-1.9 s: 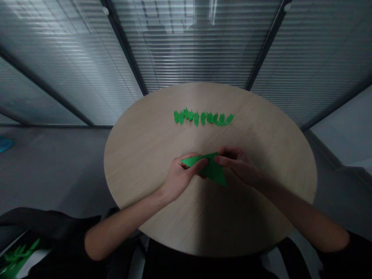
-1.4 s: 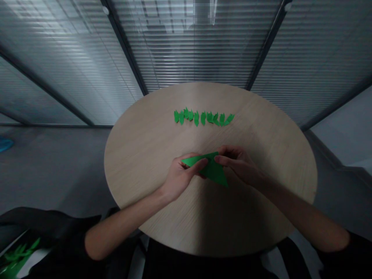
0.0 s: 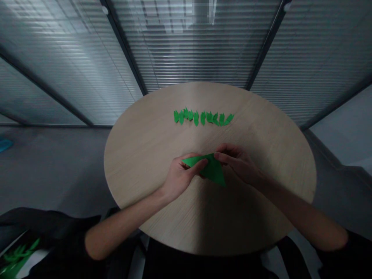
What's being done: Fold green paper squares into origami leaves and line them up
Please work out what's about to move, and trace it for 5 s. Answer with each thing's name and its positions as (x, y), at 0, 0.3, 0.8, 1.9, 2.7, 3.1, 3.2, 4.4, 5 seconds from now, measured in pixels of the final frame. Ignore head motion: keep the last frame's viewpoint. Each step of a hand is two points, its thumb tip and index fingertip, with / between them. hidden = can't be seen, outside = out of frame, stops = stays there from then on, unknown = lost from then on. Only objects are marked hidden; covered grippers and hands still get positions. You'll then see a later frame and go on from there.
left hand: (209, 161)/(207, 166) (197, 154)/(195, 148) (209, 181)/(212, 177) (214, 190)/(212, 176) (212, 195)/(204, 172) (210, 194)/(202, 170) (210, 193)/(203, 170) (215, 200)/(211, 177) (223, 207)/(220, 181)

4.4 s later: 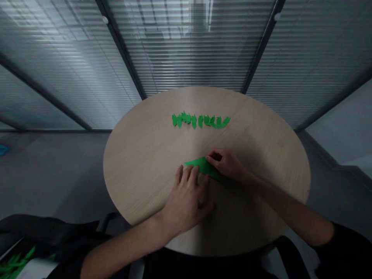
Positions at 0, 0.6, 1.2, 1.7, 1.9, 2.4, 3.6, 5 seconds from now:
green origami paper square: (203, 167) (203, 166) (203, 166) (203, 166) (203, 166) (203, 166) (203, 166) (207, 158)
left hand: (213, 202)/(209, 179) (221, 208)/(218, 183) (216, 202)/(210, 178) (213, 205)/(211, 177) (212, 206)/(210, 177) (210, 194)/(200, 171) (222, 212)/(222, 185) (207, 169)/(208, 151)
right hand: (206, 158)/(209, 161) (206, 158)/(209, 162) (206, 158)/(209, 161) (206, 158)/(209, 162) (206, 158)/(209, 162) (206, 158)/(209, 162) (206, 158)/(209, 162) (207, 155)/(214, 154)

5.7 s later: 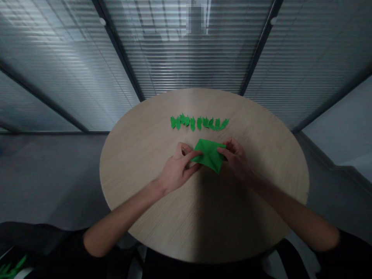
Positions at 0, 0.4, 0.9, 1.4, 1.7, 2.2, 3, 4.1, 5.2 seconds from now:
left hand: (198, 164)/(202, 155) (197, 161)/(201, 159) (197, 156)/(198, 155) (197, 161)/(204, 161) (197, 160)/(200, 154) (200, 162)/(196, 154) (199, 162)/(200, 159) (205, 164)/(204, 162) (199, 163)/(198, 150)
right hand: (217, 147)/(225, 148) (215, 152)/(220, 146) (216, 165)/(208, 154) (210, 160)/(210, 153) (208, 159)/(210, 149) (207, 164)/(212, 162) (207, 162)/(210, 162) (209, 163)/(209, 164) (211, 162)/(212, 161)

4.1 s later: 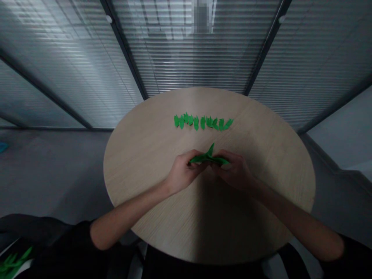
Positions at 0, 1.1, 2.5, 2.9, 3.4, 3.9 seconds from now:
green origami paper square: (209, 158) (207, 157) (218, 155) (213, 152) (212, 154) (213, 158)
left hand: (208, 164)/(207, 162) (203, 163)/(201, 150) (208, 161)/(202, 148) (208, 158)/(204, 155) (205, 154)/(202, 157) (202, 152)/(203, 152)
right hand: (212, 163)/(212, 165) (214, 163)/(216, 162) (215, 156)/(216, 158) (213, 154)/(215, 150) (225, 152)/(220, 144) (216, 159)/(220, 157)

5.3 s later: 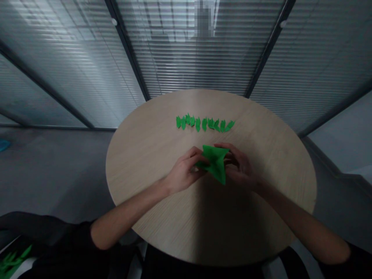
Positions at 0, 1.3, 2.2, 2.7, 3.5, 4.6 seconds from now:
left hand: (207, 169)/(210, 165) (204, 163)/(207, 151) (208, 166)/(207, 164) (206, 166)/(208, 165) (207, 166)/(207, 165) (208, 170)/(204, 163)
right hand: (220, 168)/(215, 148) (216, 163)/(218, 165) (211, 166)/(212, 166) (215, 167)/(212, 165) (213, 168)/(213, 167) (209, 169)/(213, 171)

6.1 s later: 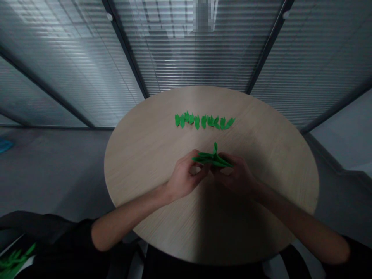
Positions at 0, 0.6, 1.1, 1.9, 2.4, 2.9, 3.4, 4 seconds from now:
left hand: (209, 165)/(207, 167) (209, 164)/(209, 162) (209, 162)/(207, 160) (209, 159)/(203, 158) (210, 159)/(203, 159) (207, 155)/(200, 155) (205, 150)/(200, 155) (210, 160)/(208, 165)
right hand: (212, 169)/(212, 168) (216, 160)/(215, 158) (214, 161)/(221, 149) (215, 158)/(216, 161) (216, 156)/(218, 161) (220, 152)/(220, 156) (219, 151)/(220, 155) (214, 158)/(215, 162)

